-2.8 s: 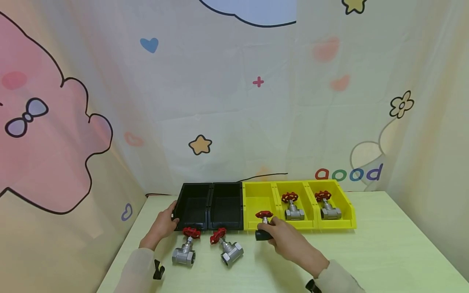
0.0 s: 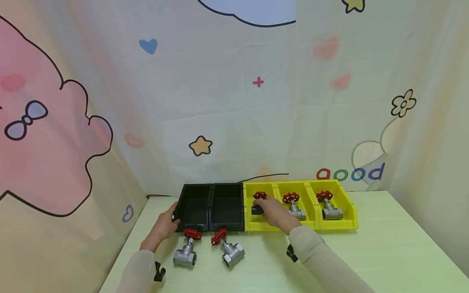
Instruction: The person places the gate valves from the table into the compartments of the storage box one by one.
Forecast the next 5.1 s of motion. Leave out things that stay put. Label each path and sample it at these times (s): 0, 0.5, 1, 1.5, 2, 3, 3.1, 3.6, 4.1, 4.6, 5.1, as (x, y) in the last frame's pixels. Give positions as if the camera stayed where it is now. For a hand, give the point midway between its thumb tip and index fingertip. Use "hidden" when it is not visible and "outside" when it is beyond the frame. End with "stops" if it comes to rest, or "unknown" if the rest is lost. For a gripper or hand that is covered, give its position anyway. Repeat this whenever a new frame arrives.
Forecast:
right hand: (258, 206) (257, 208) (258, 209) (257, 209) (257, 209) (257, 208) (257, 208) (258, 202) (264, 196) (281, 191) (298, 190)

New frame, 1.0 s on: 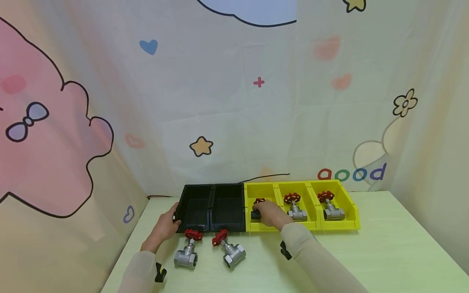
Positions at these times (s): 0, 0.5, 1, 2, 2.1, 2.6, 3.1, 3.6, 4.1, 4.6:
right hand: (259, 210) (258, 210) (258, 210) (258, 209) (258, 208) (259, 203) (265, 196) (282, 192) (300, 190) (312, 192)

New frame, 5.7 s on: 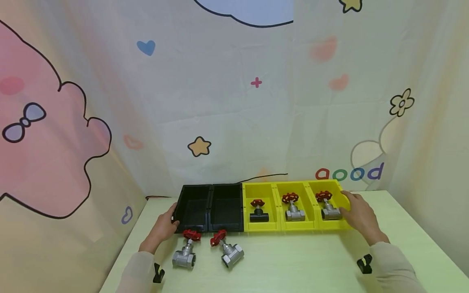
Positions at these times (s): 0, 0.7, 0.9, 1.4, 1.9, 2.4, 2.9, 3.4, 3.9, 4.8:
left hand: (185, 207) (184, 207) (184, 207) (184, 207) (184, 205) (189, 201) (203, 203) (218, 212) (232, 229) (237, 245)
right hand: (336, 197) (344, 201) stops

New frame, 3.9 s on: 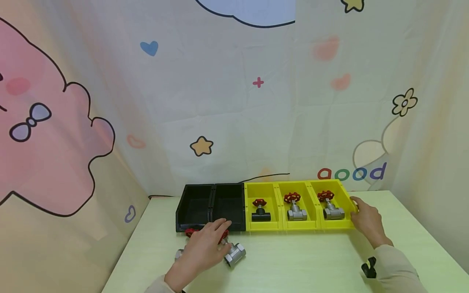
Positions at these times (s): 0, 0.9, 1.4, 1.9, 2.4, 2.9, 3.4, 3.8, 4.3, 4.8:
silver gate valve with red handwheel: (229, 247) (229, 247) (229, 247) (229, 247) (229, 247) (229, 247) (227, 245) (225, 240) (224, 228) (222, 219)
left hand: (234, 228) (239, 244) (241, 246) (241, 245) (239, 247) (238, 248) (237, 246) (234, 241) (232, 230) (230, 220)

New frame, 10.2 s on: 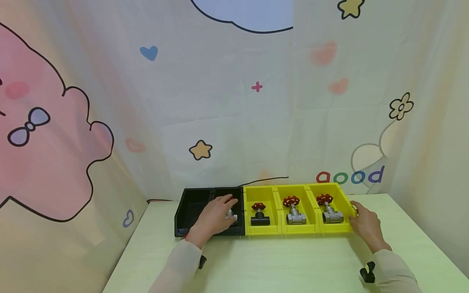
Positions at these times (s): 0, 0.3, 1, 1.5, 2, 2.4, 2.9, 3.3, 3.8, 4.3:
left hand: (240, 204) (238, 206) (227, 214) (217, 224) (209, 233) (205, 243) (201, 251) (201, 257) stops

